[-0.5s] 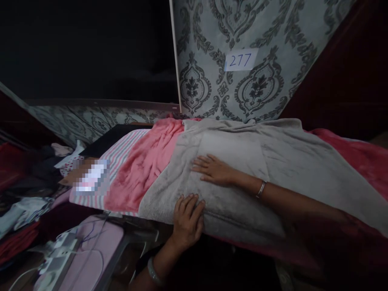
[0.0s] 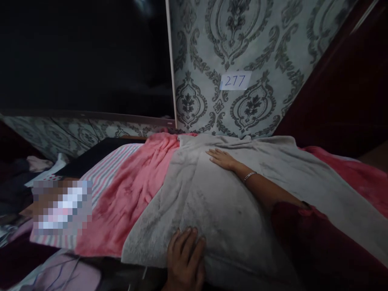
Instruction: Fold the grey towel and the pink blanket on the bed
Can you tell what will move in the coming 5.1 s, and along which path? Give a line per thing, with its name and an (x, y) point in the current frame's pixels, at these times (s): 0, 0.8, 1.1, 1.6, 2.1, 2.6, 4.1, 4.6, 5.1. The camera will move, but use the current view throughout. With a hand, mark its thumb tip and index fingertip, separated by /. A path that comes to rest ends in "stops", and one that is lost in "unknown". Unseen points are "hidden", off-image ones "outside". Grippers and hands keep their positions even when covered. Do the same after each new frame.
small folded grey towel: (221, 206) (221, 206) (221, 206) (221, 206) (221, 206) (221, 206) (228, 200) (227, 202) (367, 239)
left hand: (193, 256)/(204, 241) (249, 279)/(259, 261) (260, 278)/(267, 258) (262, 276)/(264, 257) outside/(292, 268) outside/(293, 276) (203, 177)/(198, 175) unknown
right hand: (209, 160)/(206, 153) (244, 229)/(227, 211) (240, 187)/(230, 175) (242, 164)/(237, 155) (257, 203)/(244, 184) (247, 185)/(240, 172) (269, 196)/(263, 184) (259, 190)/(259, 184) unknown

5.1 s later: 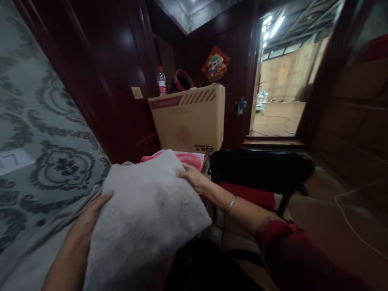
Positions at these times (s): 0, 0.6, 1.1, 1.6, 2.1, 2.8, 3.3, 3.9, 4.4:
small folded grey towel: (145, 212) (255, 158) (254, 161) (256, 160) (252, 158) (257, 161) stops
left hand: (116, 188)/(125, 188) (230, 137)/(227, 137) (224, 141)/(226, 141) (242, 159)/(240, 138) (242, 160)/(239, 145) (229, 163)/(236, 142) (227, 166)/(231, 142) (178, 211)/(176, 192) outside
right hand: (177, 177)/(173, 168) (280, 142)/(282, 132) (284, 144)/(282, 142) (264, 162)/(263, 141) (267, 160)/(264, 143) (284, 164)/(279, 145) (284, 165)/(281, 145) (236, 183)/(225, 170) (165, 234)/(154, 224)

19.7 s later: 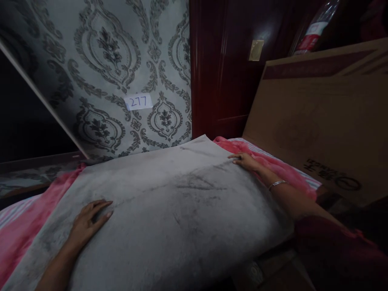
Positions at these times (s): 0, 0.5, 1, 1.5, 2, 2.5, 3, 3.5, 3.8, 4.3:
large grey towel: (173, 206) (173, 206) (165, 219) (165, 215) (161, 217) (153, 221) (154, 223) (152, 220) (153, 221) (135, 277)
left hand: (109, 213)/(110, 205) (110, 212)/(110, 206) (109, 213)/(110, 209) (110, 217)/(113, 209) (110, 218)/(113, 211) (94, 212)/(97, 215) (102, 212)/(104, 215) (91, 210)/(91, 214) (96, 210)/(94, 217) (39, 257)/(36, 261)
right hand: (232, 163)/(227, 160) (216, 172)/(212, 166) (208, 173)/(207, 175) (207, 168)/(207, 170) (208, 161)/(208, 163) (210, 168)/(210, 168) (211, 170)/(210, 172) (209, 178)/(208, 175) (211, 173)/(211, 175) (228, 192)/(228, 192)

